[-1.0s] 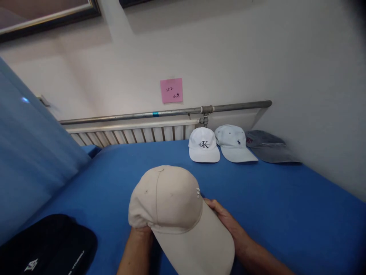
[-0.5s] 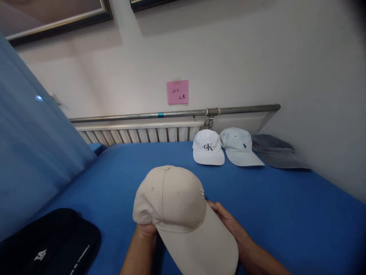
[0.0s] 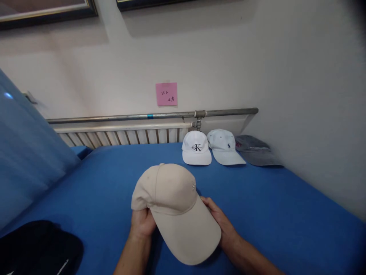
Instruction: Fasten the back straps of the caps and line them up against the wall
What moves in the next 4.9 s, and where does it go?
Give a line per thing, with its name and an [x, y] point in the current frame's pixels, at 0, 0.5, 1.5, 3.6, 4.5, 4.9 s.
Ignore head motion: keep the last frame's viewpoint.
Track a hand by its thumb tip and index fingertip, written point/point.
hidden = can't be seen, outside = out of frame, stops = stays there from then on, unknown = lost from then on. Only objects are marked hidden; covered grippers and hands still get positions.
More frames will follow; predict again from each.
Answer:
beige baseball cap: [174, 208] [181, 195] [162, 191] hidden [169, 149] [169, 149]
dark navy baseball cap: [41, 250] [41, 250] [41, 250] [41, 250] [41, 250] outside
left hand: [150, 188]/[152, 176] [151, 186]/[155, 179] [137, 186]/[138, 183] [162, 191]/[162, 188] [128, 237]/[124, 232] outside
right hand: [198, 196]/[194, 203] [201, 192]/[198, 197] [190, 213]/[189, 210] unknown

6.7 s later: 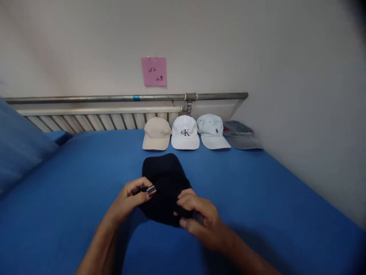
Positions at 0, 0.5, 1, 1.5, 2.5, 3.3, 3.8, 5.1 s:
left hand: [151, 193]/[151, 194] [164, 197]/[165, 197] [165, 196]/[165, 196] [167, 200]/[167, 199] [168, 203]/[168, 202] [168, 201]/[167, 200] [163, 209]/[163, 201] [166, 207]/[163, 199]
right hand: [185, 217]/[185, 217] [181, 187]/[178, 192] [174, 198]/[176, 202] [173, 203]/[172, 207] [173, 206]/[173, 211] [173, 206]/[173, 210] [171, 205]/[175, 212] [173, 205]/[173, 198]

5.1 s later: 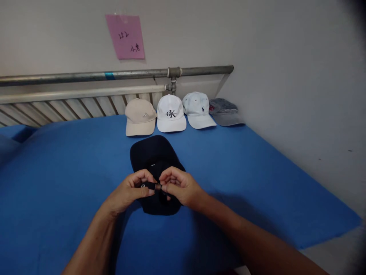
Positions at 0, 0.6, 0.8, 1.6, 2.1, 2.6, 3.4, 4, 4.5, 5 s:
left hand: [155, 190]/[151, 183] [153, 189]/[149, 184] [153, 190]/[150, 184] [151, 184]/[146, 193] [149, 187]/[149, 189] [153, 190]/[146, 193] [155, 191]/[155, 187] [155, 193]/[154, 194] [150, 191]/[147, 187] [150, 190]/[144, 190]
right hand: [162, 188]/[161, 181] [165, 187]/[160, 184] [163, 189]/[161, 182] [155, 196]/[156, 194] [158, 197]/[156, 196] [156, 200]/[156, 196] [157, 198]/[156, 194] [157, 194]/[161, 201] [158, 194]/[158, 195] [157, 195]/[153, 186]

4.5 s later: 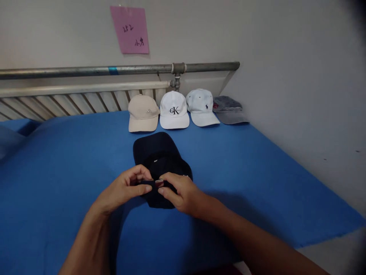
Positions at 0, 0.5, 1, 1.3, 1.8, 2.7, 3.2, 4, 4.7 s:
dark navy baseball cap: [161, 167] [161, 167] [161, 168] [162, 168] [162, 168] [161, 168] [160, 169] [159, 176] [158, 177]
left hand: [153, 186]/[150, 181] [154, 184]/[147, 185] [154, 182]/[145, 187] [154, 182]/[146, 188] [154, 180]/[145, 186] [154, 181]/[147, 184] [151, 180]/[155, 174] [150, 190]/[154, 180] [153, 200]/[154, 193]
right hand: [161, 189]/[161, 190] [160, 190]/[155, 181] [158, 195]/[157, 188] [159, 192]/[160, 189] [159, 189]/[158, 182] [160, 183]/[160, 183] [163, 181]/[168, 185] [158, 191]/[155, 186] [159, 191]/[160, 191]

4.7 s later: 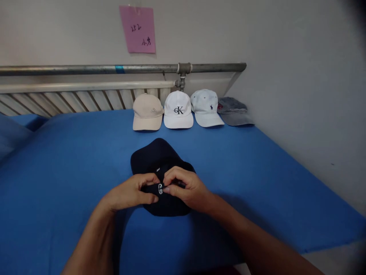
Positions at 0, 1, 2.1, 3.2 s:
left hand: [157, 198]/[159, 191] [158, 175]/[158, 170] [164, 181]/[161, 168] [164, 181]/[162, 170]
right hand: [164, 189]/[165, 189] [167, 181]/[166, 183] [171, 176]/[169, 178] [171, 181]/[166, 188]

